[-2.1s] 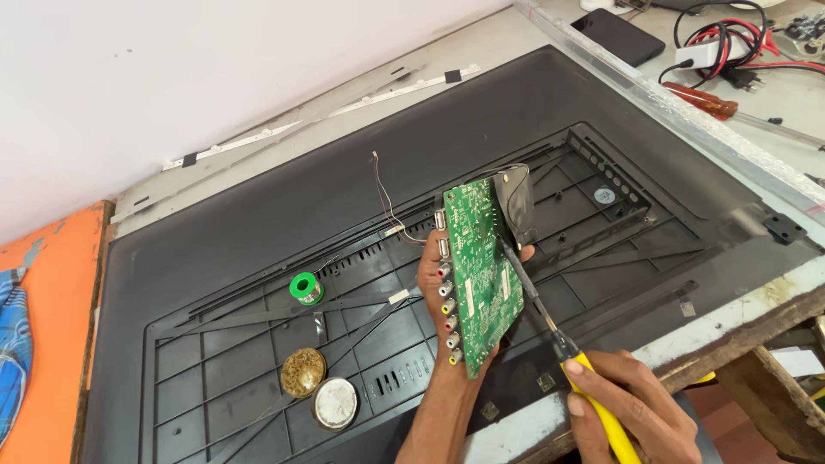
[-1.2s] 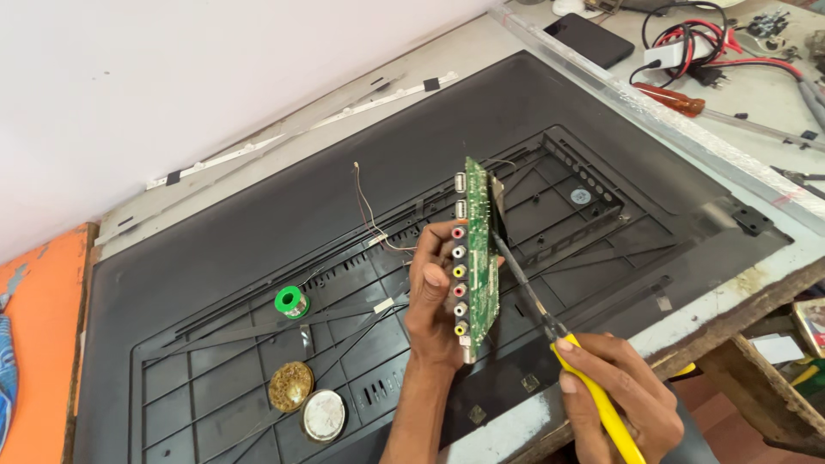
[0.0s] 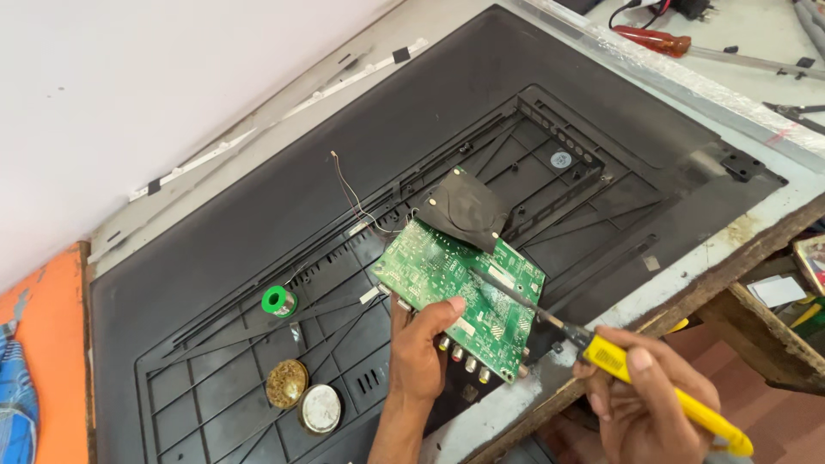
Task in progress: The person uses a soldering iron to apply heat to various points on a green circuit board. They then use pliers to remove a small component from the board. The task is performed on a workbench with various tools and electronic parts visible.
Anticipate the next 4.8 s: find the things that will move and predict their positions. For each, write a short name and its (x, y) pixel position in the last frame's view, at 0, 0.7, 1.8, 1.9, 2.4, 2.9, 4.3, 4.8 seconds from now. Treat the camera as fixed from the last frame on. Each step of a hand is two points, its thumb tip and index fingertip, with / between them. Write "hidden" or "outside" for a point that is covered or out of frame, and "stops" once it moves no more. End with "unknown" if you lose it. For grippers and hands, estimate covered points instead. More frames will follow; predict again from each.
yellow-handled soldering iron: (606, 354) (599, 329) (601, 325) (601, 323) (603, 323) (606, 323) (596, 342) (592, 345)
left hand: (447, 306)/(443, 280) (449, 314)/(434, 276) (459, 317)/(452, 287) stops
right hand: (644, 357)/(606, 335) (635, 324)/(590, 310) (639, 314)/(591, 310) (639, 314)/(590, 311) (640, 313)/(592, 309) (639, 315)/(593, 310) (591, 347)/(603, 337) (587, 350)/(602, 337)

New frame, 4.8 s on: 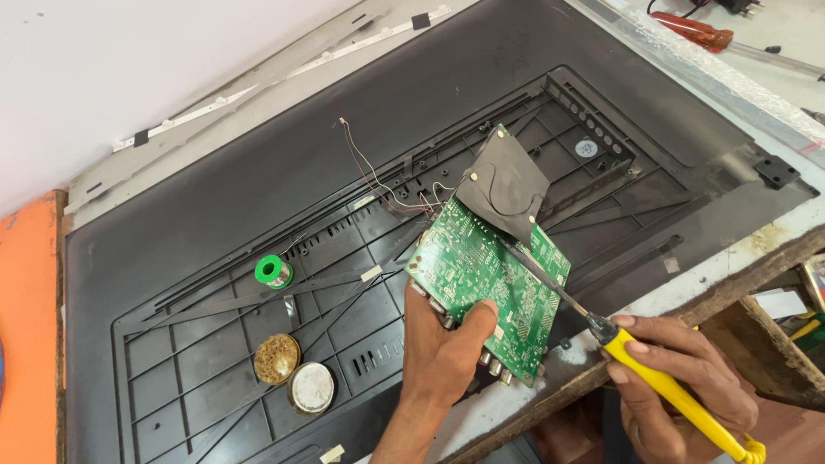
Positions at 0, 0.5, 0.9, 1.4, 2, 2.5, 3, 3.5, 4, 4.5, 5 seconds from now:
left hand: (485, 308)/(472, 259) (485, 308)/(473, 257) (485, 307)/(467, 252) (489, 302)/(479, 251) (488, 303)/(476, 249) (487, 305)/(470, 253) (488, 304)/(482, 251) (487, 303)/(477, 239) (484, 304)/(478, 243) (478, 302)/(453, 256) (479, 303)/(456, 259)
right hand: (614, 350)/(634, 339) (615, 351)/(637, 338) (615, 353)/(635, 341) (616, 352)/(637, 339) (617, 350)/(636, 339) (623, 348)/(639, 339) (630, 361)/(641, 339) (638, 367)/(650, 336) (640, 365)/(650, 334) (631, 364)/(644, 339) (631, 366)/(643, 340)

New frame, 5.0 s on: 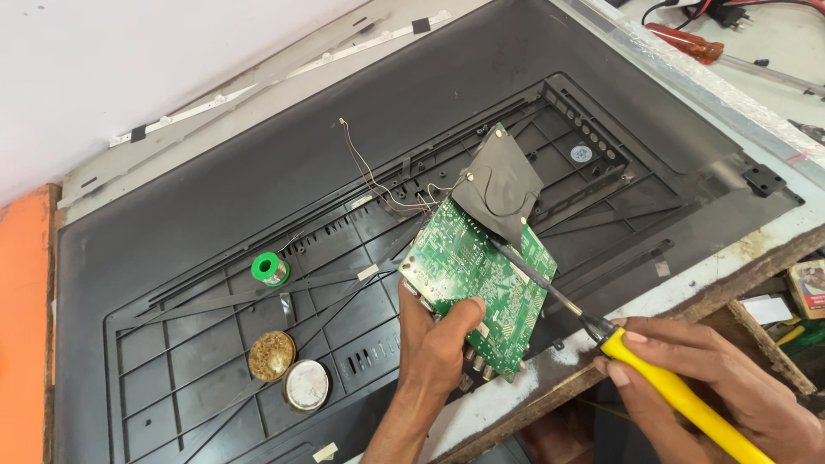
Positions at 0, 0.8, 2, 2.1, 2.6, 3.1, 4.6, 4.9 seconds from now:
yellow-handled soldering iron: (617, 345) (611, 348) (600, 349) (599, 347) (599, 345) (611, 343) (652, 280) (647, 286)
left hand: (474, 302)/(451, 260) (472, 301)/(472, 264) (466, 296)/(457, 263) (467, 296)/(461, 267) (468, 292)/(467, 278) (468, 292)/(467, 276) (424, 256)/(443, 208) (462, 256)/(458, 228)
right hand: (621, 364)/(632, 339) (611, 365)/(622, 341) (592, 366)/(606, 341) (592, 364)/(609, 343) (594, 352)/(613, 334) (612, 350)/(623, 338) (672, 284)/(666, 264) (665, 293)/(662, 272)

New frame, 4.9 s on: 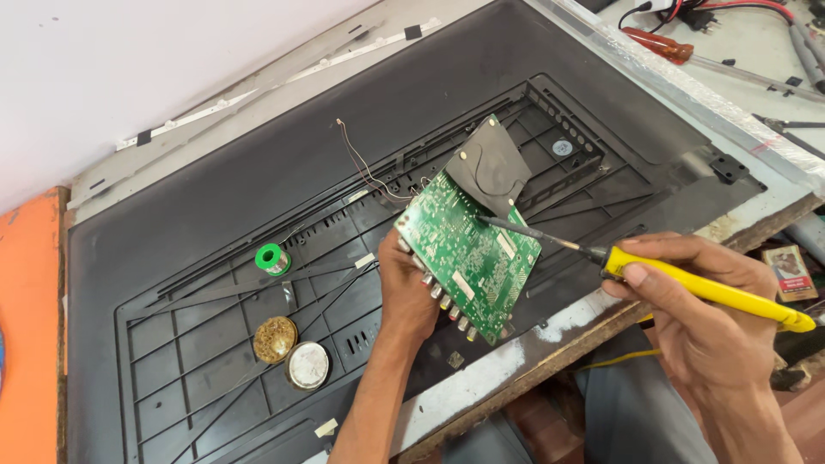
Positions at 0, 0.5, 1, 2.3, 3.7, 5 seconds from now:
yellow-handled soldering iron: (623, 263) (625, 274) (624, 271) (619, 286) (604, 301) (588, 323)
left hand: (454, 242)/(449, 215) (445, 232)/(448, 213) (449, 235)/(451, 215) (433, 252)/(429, 234) (414, 239)/(435, 227) (478, 286)/(451, 227)
right hand: (638, 269)/(636, 249) (642, 283)/(636, 260) (640, 284)/(636, 265) (627, 302)/(626, 283) (612, 311)/(614, 286) (578, 335)/(593, 318)

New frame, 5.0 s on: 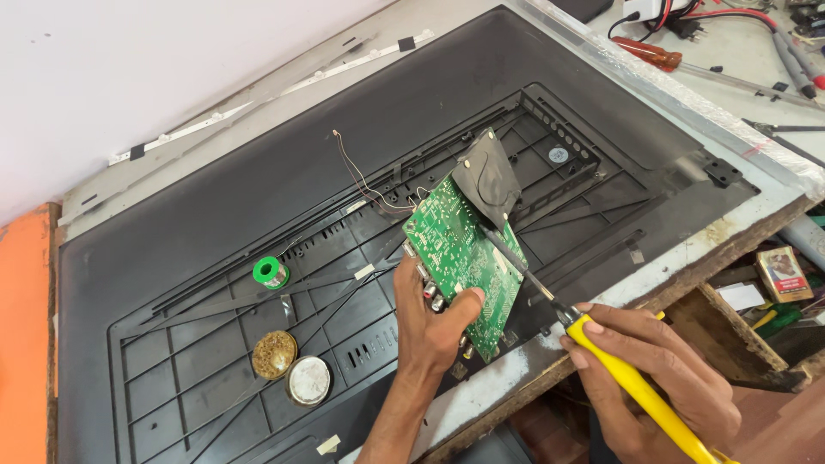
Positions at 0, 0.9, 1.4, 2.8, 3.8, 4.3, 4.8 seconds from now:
left hand: (474, 295)/(446, 237) (474, 296)/(446, 238) (474, 294)/(450, 237) (471, 297)/(458, 243) stops

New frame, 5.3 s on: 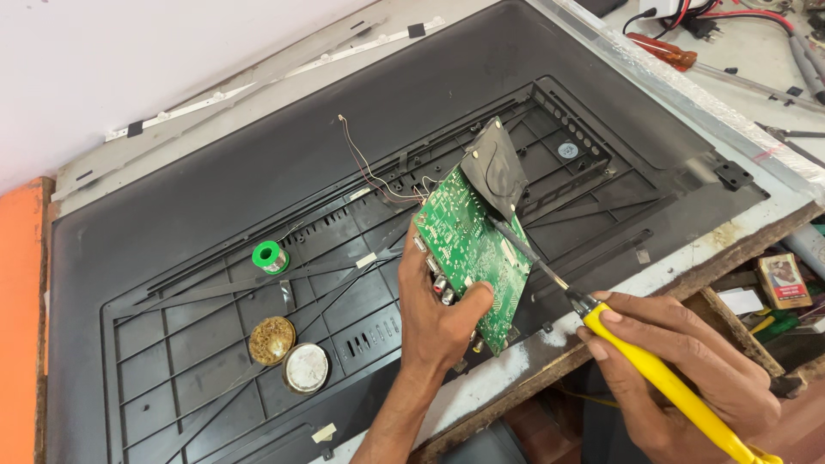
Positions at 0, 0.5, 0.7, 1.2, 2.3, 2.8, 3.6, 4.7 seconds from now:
yellow-handled soldering iron: (599, 320) (603, 317) (596, 322) (597, 320) (606, 319) (605, 320) (606, 321) (614, 329)
left hand: (482, 287)/(470, 218) (478, 286)/(471, 223) (477, 284)/(469, 222) (483, 284)/(473, 230) (490, 283)/(474, 244) (492, 290)/(446, 212) (492, 289)/(471, 247) (490, 284)/(464, 243)
right hand: (596, 333)/(609, 310) (598, 338)/(612, 306) (586, 343)/(599, 315) (588, 340)/(604, 313) (596, 336)/(614, 311) (592, 336)/(609, 314) (593, 336)/(613, 314) (608, 345)/(624, 322)

